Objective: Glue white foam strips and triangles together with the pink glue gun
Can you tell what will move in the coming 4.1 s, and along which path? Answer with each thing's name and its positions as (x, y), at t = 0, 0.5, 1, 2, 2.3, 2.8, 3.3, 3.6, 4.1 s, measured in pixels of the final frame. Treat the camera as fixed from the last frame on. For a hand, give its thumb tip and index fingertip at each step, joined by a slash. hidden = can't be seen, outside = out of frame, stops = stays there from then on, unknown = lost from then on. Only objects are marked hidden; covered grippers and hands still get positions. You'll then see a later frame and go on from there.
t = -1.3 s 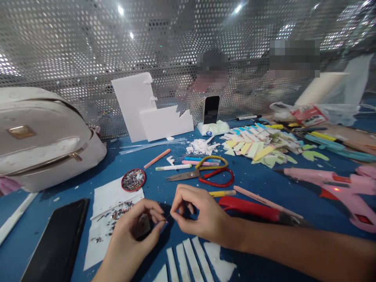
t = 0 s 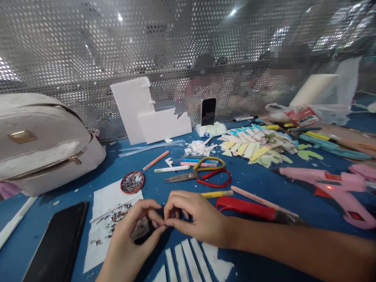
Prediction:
left hand: (159, 221)/(157, 208) (156, 219)/(156, 211) (160, 220)/(158, 209) (164, 258)/(172, 277) unknown
right hand: (167, 221)/(168, 222) (170, 212)/(170, 214) (168, 217)/(169, 220) (178, 188)/(176, 191) (183, 185)/(177, 185) (164, 222)/(166, 220) (166, 221)/(169, 222) (167, 226)/(170, 226) (165, 227)/(169, 229)

